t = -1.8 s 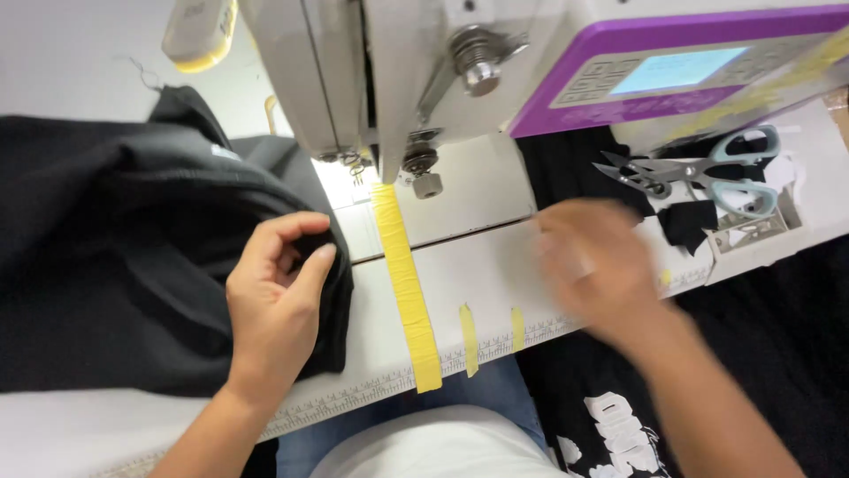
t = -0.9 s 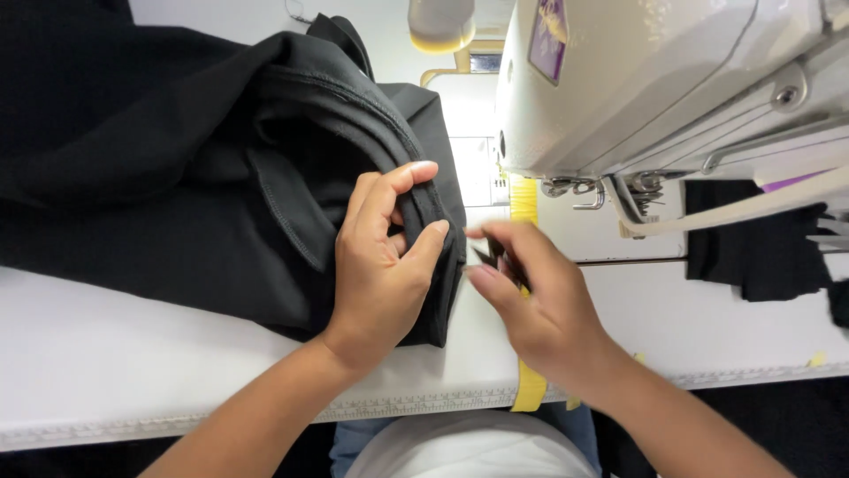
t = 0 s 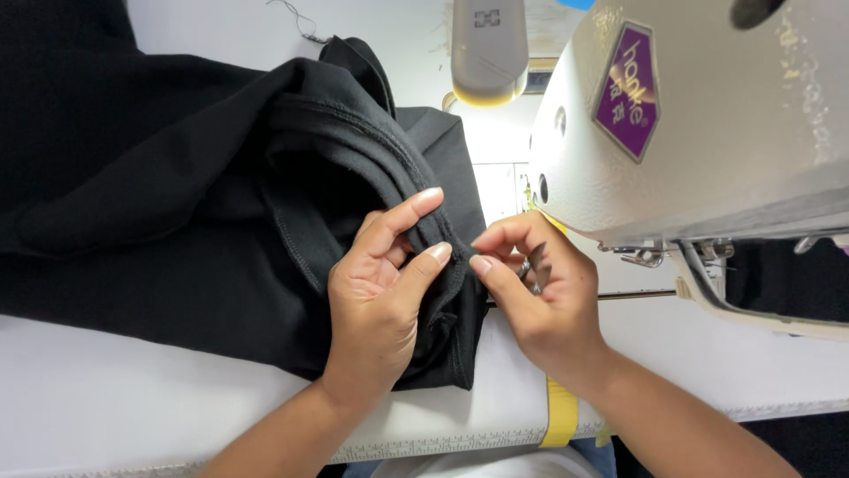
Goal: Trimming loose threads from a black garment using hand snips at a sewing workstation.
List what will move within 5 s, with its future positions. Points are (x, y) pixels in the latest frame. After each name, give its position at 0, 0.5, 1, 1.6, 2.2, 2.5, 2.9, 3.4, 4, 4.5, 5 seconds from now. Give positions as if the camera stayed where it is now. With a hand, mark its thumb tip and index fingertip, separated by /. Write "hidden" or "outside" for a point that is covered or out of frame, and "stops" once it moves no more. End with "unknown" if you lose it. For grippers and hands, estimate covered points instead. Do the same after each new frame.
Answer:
black garment: (245, 212) (238, 221) (237, 223) (240, 216) (238, 216) (235, 217) (233, 218) (230, 221) (224, 222) (184, 229) (3, 452)
black thread snips: (533, 266) (519, 271) (530, 263) (534, 245) (534, 246) (520, 269) (518, 265) (522, 267) (517, 274) (496, 309) (634, 274)
left hand: (444, 249)/(435, 194) (451, 256)/(436, 207) (446, 265)/(445, 210) (460, 273)/(462, 215) (466, 278)/(455, 210) (443, 265)/(447, 202) (451, 267)/(454, 205) (445, 262)/(440, 198) (440, 258)/(442, 201) (398, 248)/(378, 190) outside/(438, 460)
right hand: (480, 258)/(482, 251) (464, 269)/(464, 277) (472, 260)/(473, 274) (479, 250)/(472, 254) (485, 251)/(476, 251) (466, 269)/(476, 274) (469, 260)/(483, 280) (470, 272)/(468, 274) (469, 272)/(470, 282) (465, 308)/(468, 283) outside

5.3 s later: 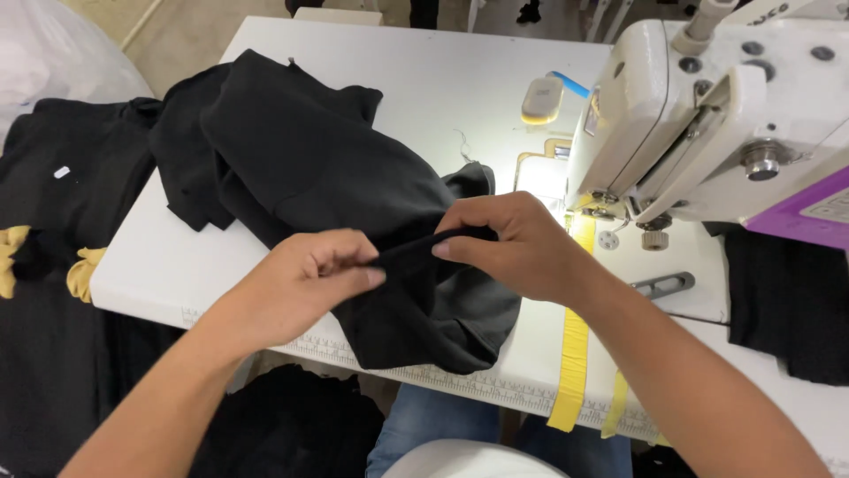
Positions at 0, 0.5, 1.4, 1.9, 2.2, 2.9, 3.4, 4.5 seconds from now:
black garment: (338, 199) (343, 172) (341, 186) (345, 190) (343, 192) (344, 193) (345, 195) (343, 167)
left hand: (382, 273)/(373, 290) (487, 211)/(472, 201) (477, 220)/(460, 209) (472, 227)/(467, 205) (476, 207)/(466, 202) (477, 220)/(485, 213) (480, 217)/(486, 213) (473, 217)/(481, 213)
right hand: (438, 248)/(434, 256) (509, 228)/(507, 227) (503, 235)/(488, 223) (503, 239)/(512, 249) (507, 236)/(519, 249) (503, 240)/(507, 246) (507, 234)/(504, 242) (502, 275)/(514, 224)

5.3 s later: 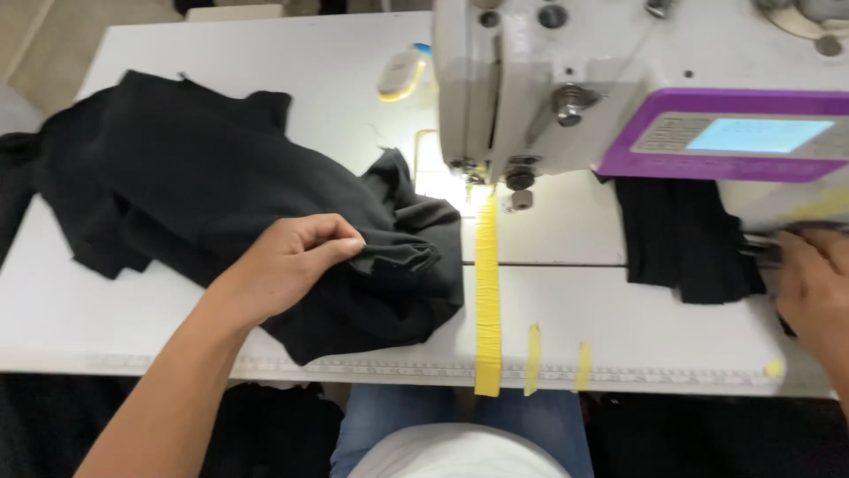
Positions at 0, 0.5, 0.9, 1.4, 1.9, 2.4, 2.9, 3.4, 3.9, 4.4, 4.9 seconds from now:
black garment: (239, 206) (243, 201) (15, 223) (245, 194) (254, 217) (272, 214) (294, 210) (298, 207) (306, 207) stops
black thread snips: (764, 247) (791, 252) stops
left hand: (358, 239)/(361, 256) (275, 305)/(285, 285) unknown
right hand: (789, 252)/(774, 234) (313, 279)/(317, 273) outside/(118, 93) (396, 369)/(386, 313) (428, 317)/(409, 302) (464, 276)/(450, 259) (468, 261)/(464, 235) (473, 255)/(457, 242) (477, 252)/(463, 235) (472, 260)/(453, 234) (464, 258)/(452, 233)

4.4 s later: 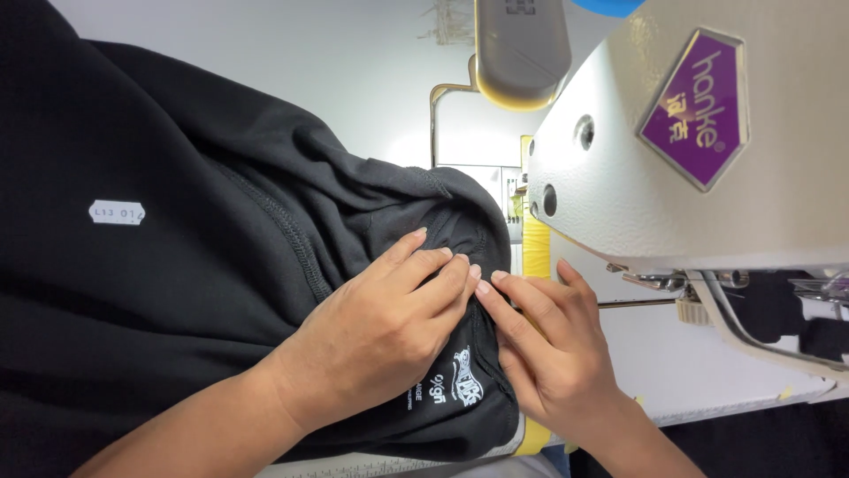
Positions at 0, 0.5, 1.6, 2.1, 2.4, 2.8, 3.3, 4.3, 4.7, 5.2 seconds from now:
black garment: (225, 259) (226, 258) (207, 255) (206, 249) (202, 246) (198, 245) (197, 246) (196, 243) (195, 241) (98, 315)
left hand: (456, 304)/(472, 281) (454, 291)/(464, 282) (460, 230)/(465, 210) (454, 249)/(465, 207) (457, 247)/(464, 206) (450, 248)/(463, 207) (455, 246)/(462, 208) (454, 243)/(457, 202) (455, 239)/(460, 195) (435, 231)/(443, 220)
right hand: (510, 327)/(484, 291) (503, 331)/(483, 289) (504, 317)/(484, 305) (494, 325)/(475, 299) (487, 323)/(471, 295) (491, 324)/(469, 293) (496, 332)/(469, 296) (496, 323)/(466, 290) (497, 320)/(479, 292) (485, 380)/(490, 335)

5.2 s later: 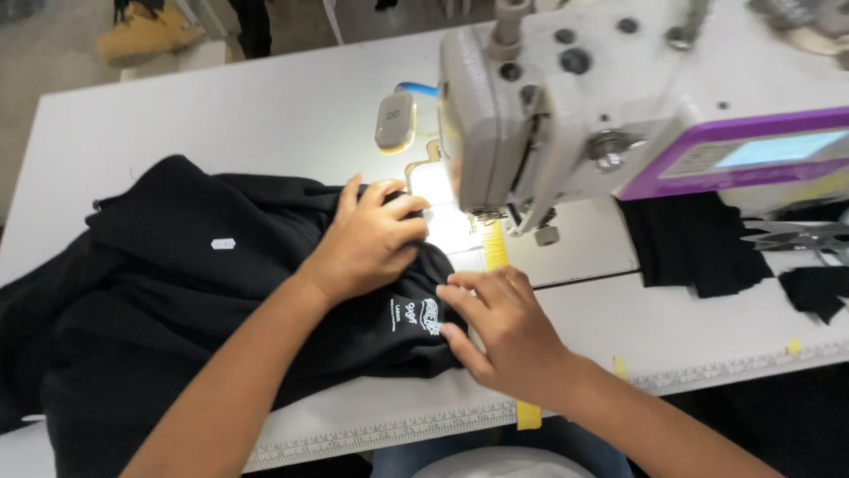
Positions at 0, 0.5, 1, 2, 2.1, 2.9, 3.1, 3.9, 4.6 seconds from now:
black garment: (225, 292) (216, 288) (249, 318) (185, 326) (211, 324) (244, 284) (247, 278) (252, 265) (238, 260)
black thread snips: (783, 240) (783, 256) (789, 241) (344, 458) (464, 364) (473, 262) (475, 255) (474, 252) (462, 384)
left hand: (412, 246)/(416, 239) (210, 220)/(196, 235) (449, 292)/(462, 287) (422, 279)/(418, 300) (432, 267)/(424, 281) (412, 250)/(409, 258) (398, 255)/(404, 260) (408, 247)/(414, 241) unknown
right hand: (445, 326)/(441, 294) (785, 276)/(786, 241) (816, 257)/(797, 249) (380, 414)/(324, 397) (453, 361)/(437, 342) (438, 270)/(434, 274) (436, 261)/(431, 266) (436, 256)/(436, 262) (424, 368)/(414, 348)

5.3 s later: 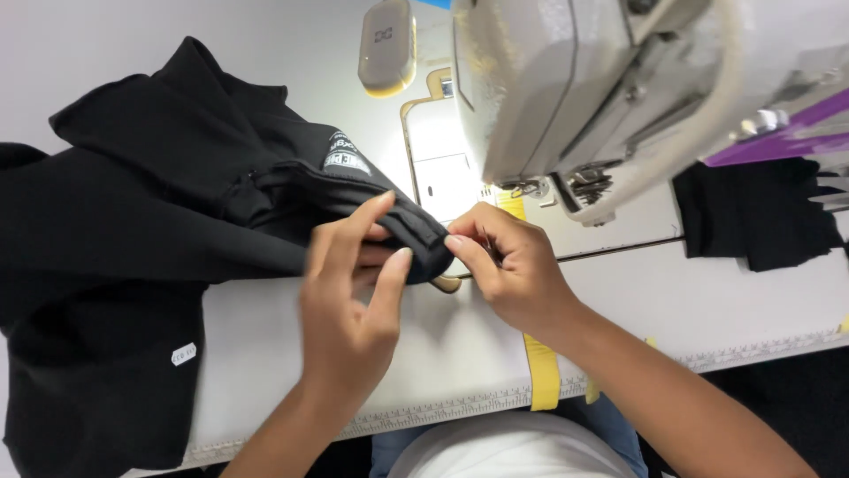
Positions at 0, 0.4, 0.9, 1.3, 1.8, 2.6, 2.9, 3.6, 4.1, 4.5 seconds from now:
black garment: (179, 226) (191, 211) (181, 221) (174, 242) (169, 244) (194, 216) (158, 232) (176, 222) (175, 235) (206, 228)
black thread snips: (494, 250) (488, 239) (484, 251) (490, 250) (491, 240) (489, 274) (505, 280) (490, 260) (506, 247) (509, 243)
small sewing lamp with blue gooseneck: (387, 46) (387, 46) (387, 46) (412, 94) (407, 90) (407, 90) (407, 85) (395, 52) stops
left hand: (409, 258)/(394, 205) (417, 243)/(424, 238) (389, 201)/(395, 217) (413, 129)/(394, 162) (343, 115)/(374, 163) (412, 209)/(412, 205) (408, 113)/(364, 158) (434, 237)/(421, 242) (432, 245)/(428, 254) (437, 251)/(435, 228)
right hand: (454, 240)/(450, 253) (451, 248)/(456, 261) (458, 237)/(462, 248) (461, 238)/(466, 254) (459, 233)/(462, 245) (448, 257)/(445, 246) (462, 272)/(454, 268) (455, 266)/(457, 242) (468, 246)/(460, 250) (467, 247)/(462, 254)

